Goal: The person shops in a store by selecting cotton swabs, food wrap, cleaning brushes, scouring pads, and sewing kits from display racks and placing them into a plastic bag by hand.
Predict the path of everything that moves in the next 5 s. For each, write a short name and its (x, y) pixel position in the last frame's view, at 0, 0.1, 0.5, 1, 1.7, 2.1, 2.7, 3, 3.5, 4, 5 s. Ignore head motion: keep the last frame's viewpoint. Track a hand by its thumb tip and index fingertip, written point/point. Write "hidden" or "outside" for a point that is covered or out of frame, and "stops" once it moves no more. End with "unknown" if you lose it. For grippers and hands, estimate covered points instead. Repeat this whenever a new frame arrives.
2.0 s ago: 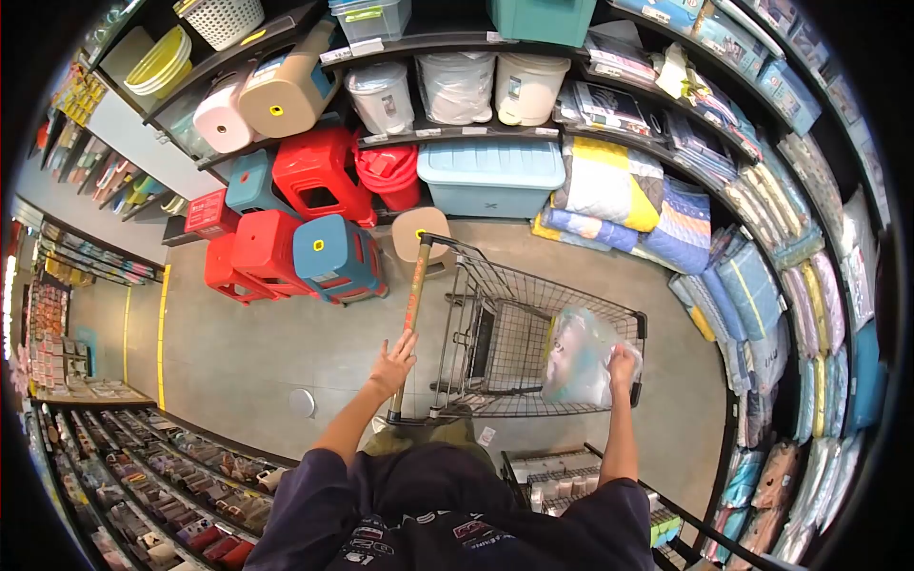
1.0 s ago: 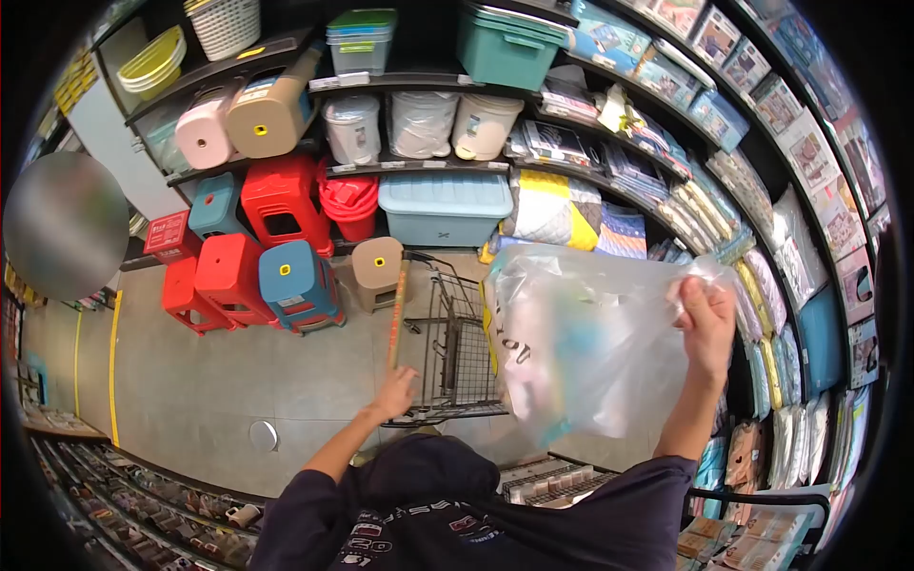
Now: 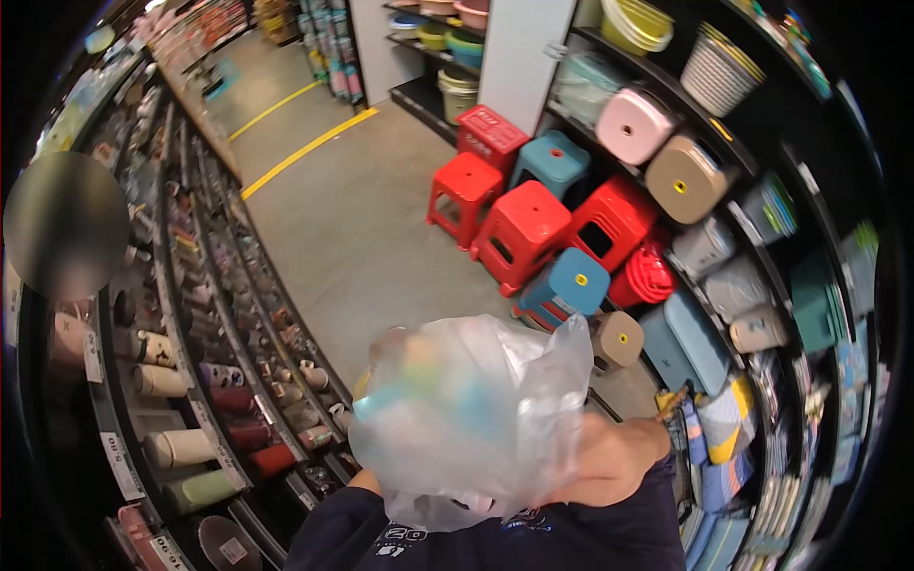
translucent plastic shopping bag: (464, 414) (423, 379) (369, 183) (349, 89) (302, 47) (294, 30) (283, 6) (271, 2) stops
pack of cotton swabs with teal header: hidden hidden hidden hidden hidden hidden (285, 5) (271, 1) (270, 1) outside outside
left hand: (404, 370)/(416, 374) (377, 366)/(388, 370) (314, 310)/(322, 314) (354, 131)/(341, 108) (309, 60)/(308, 54) (297, 30)/(291, 33) (260, 14)/(262, 22) (241, 11)/(245, 18) (251, 9)/(251, 10) (244, 13)/(247, 11) (251, 1)/(248, 2)
right hand: (547, 498)/(525, 499) (488, 476)/(469, 476) (391, 218)/(395, 239) (335, 87)/(337, 96) (304, 38)/(302, 41) (305, 25)/(300, 26) outside outside outside outside outside

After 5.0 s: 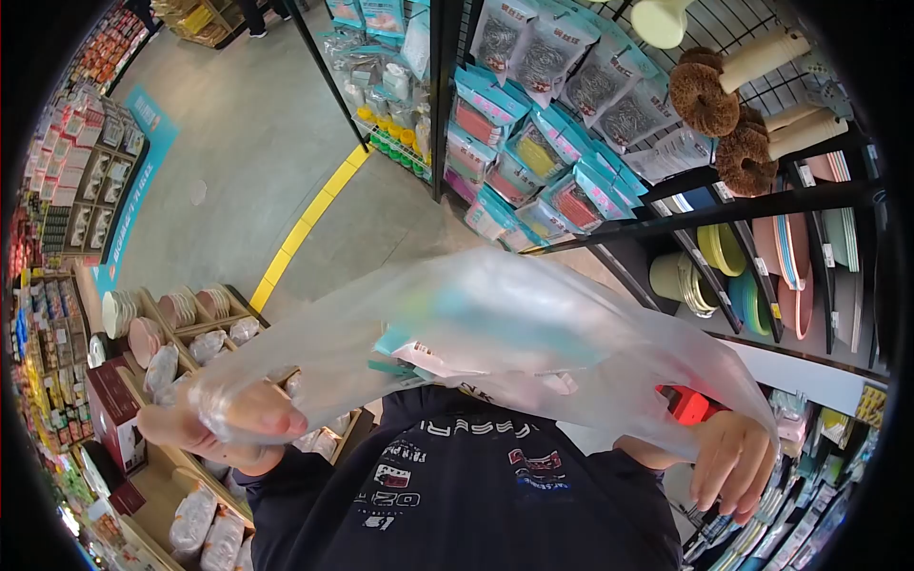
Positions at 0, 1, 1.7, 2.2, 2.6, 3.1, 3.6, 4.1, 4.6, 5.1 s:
translucent plastic shopping bag: (486, 335) (699, 318) (711, 426) (714, 527) (702, 567) (721, 569) outside outside stops
toothpick container with green lid: hidden hidden hidden hidden hidden (681, 563) outside outside outside outside
toothpick container with blue lid: hidden hidden hidden hidden hidden (679, 559) outside outside outside outside
pack of cotton swabs with teal header: (436, 357) (693, 336) (706, 429) (709, 533) (699, 570) (722, 567) outside outside stops
left hand: (246, 430)/(200, 416) (685, 465)/(719, 420) (678, 502)/(689, 503) outside outside outside stops
right hand: (731, 526)/(730, 514) (775, 419)/(756, 420) (635, 468)/(648, 464) (617, 396)/(624, 379) (642, 474)/(645, 462) (672, 562)/(681, 563) outside outside outside outside

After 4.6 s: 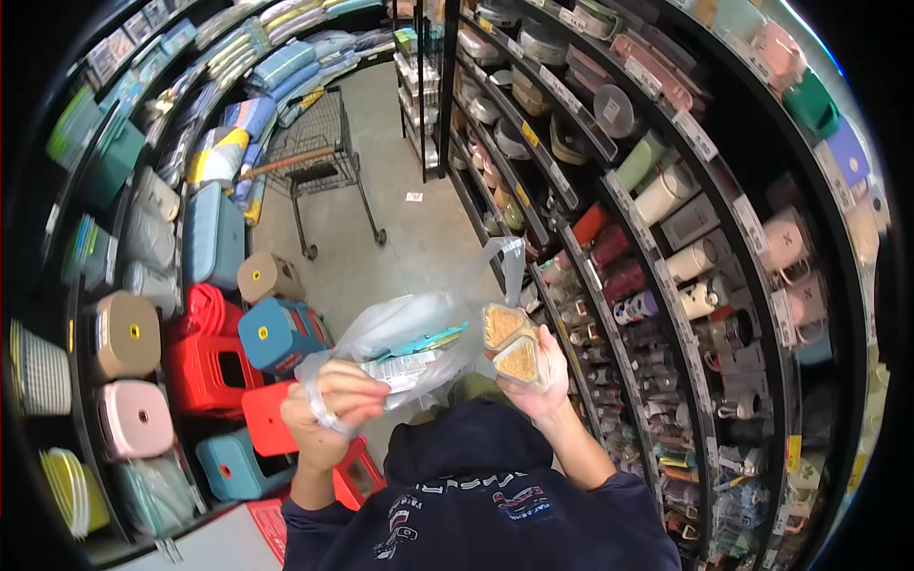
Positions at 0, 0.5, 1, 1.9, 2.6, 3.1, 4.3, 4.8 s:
translucent plastic shopping bag: (400, 357) (388, 112) outside (314, 10) (305, 24) (308, 15) stops
toothpick container with green lid: (506, 328) (488, 137) (454, 41) (393, 24) (413, 38) (406, 45) stops
toothpick container with blue lid: (518, 361) (492, 136) (442, 34) (383, 19) (413, 30) (408, 35) (417, 48) (419, 41)
pack of cotton swabs with teal header: (403, 373) (385, 119) outside (302, 9) hidden hidden hidden hidden
white and orange pack of food wrap covers: (400, 323) (396, 100) outside hidden hidden hidden hidden hidden
left hand: (389, 412)/(380, 403) (358, 120)/(357, 112) outside outside outside/(249, 4) outside/(262, 0) outside outside
right hand: (547, 325)/(513, 312) (515, 135)/(502, 131) (458, 41)/(471, 37) (391, 25)/(401, 20) (408, 38)/(420, 34) (407, 48)/(408, 41) (410, 52)/(425, 61) (416, 42)/(427, 52)

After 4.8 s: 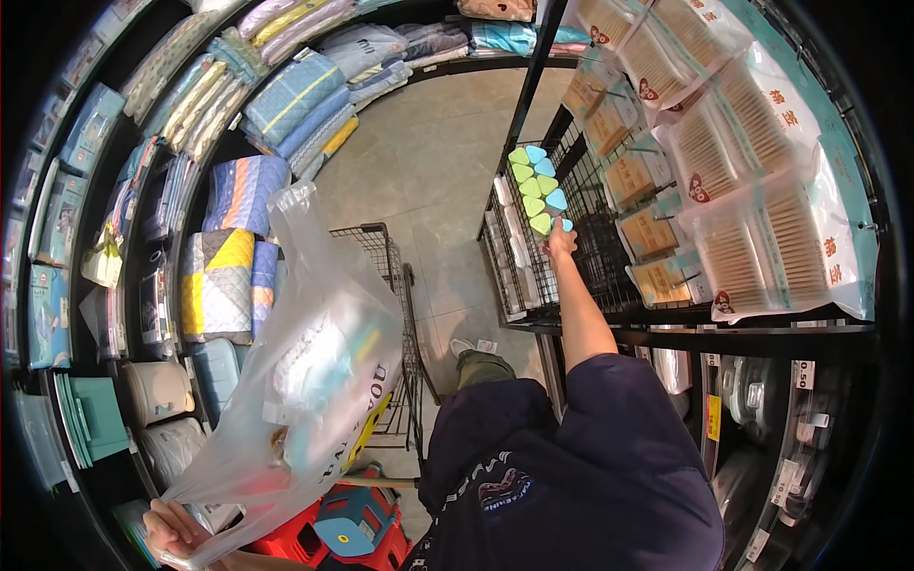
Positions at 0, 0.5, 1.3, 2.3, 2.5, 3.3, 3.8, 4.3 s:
translucent plastic shopping bag: (314, 378) (321, 386) (321, 370) (321, 371) (324, 370) (221, 482) outside outside
pack of cotton swabs with teal header: hidden hidden hidden hidden hidden (223, 480) (348, 557) outside
left hand: (163, 536)/(177, 537) (160, 525)/(180, 539) (178, 533)/(180, 528) (182, 534)/(185, 530) (179, 529)/(182, 525) outside outside outside
right hand: (556, 215)/(568, 231) (560, 218)/(570, 229) (562, 217)/(570, 227) (543, 216)/(543, 226) (542, 213)/(541, 224) (479, 233)/(476, 221) (361, 562)/(344, 545) outside

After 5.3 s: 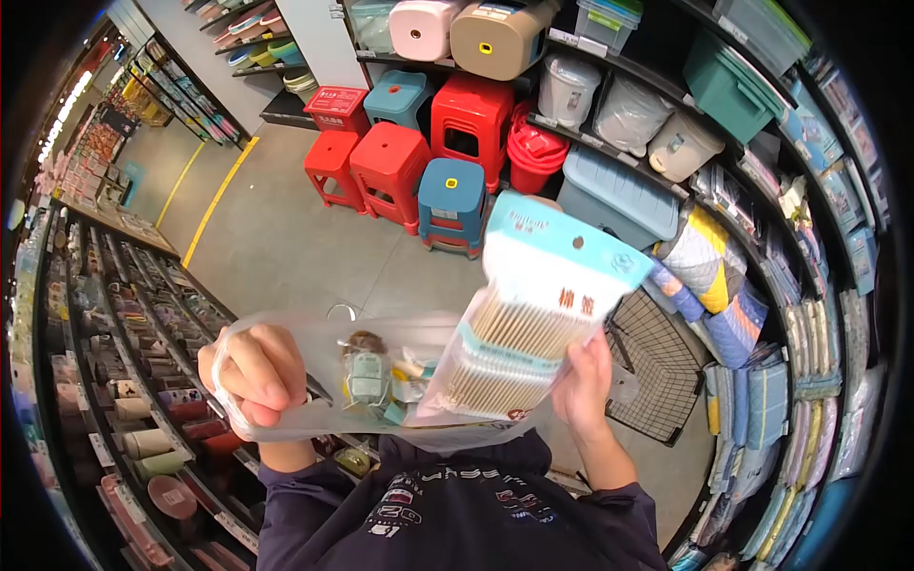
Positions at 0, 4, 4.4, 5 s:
translucent plastic shopping bag: (378, 378) hidden (711, 522) (785, 477)

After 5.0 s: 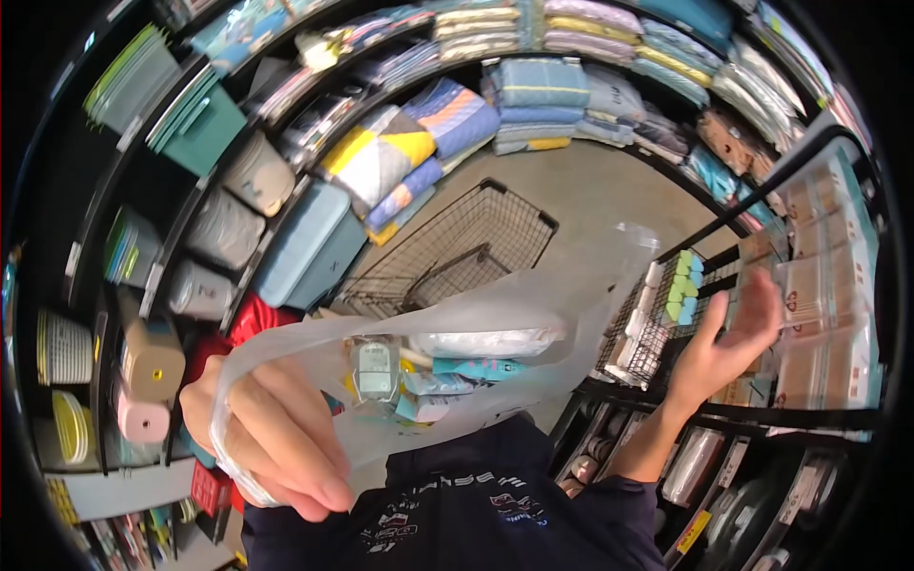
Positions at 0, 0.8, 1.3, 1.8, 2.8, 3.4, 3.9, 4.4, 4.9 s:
translucent plastic shopping bag: (436, 364) (267, 540) outside outside outside outside hidden hidden outside
white and orange pack of food wrap covers: (478, 341) (389, 424) (284, 569) outside (211, 552) outside outside outside outside
left hand: (325, 509)/(320, 489) outside outside outside unknown
right hand: (713, 298)/(759, 289) (378, 441)/(363, 437) (290, 555)/(280, 557) outside (168, 538)/(169, 532) outside outside outside outside

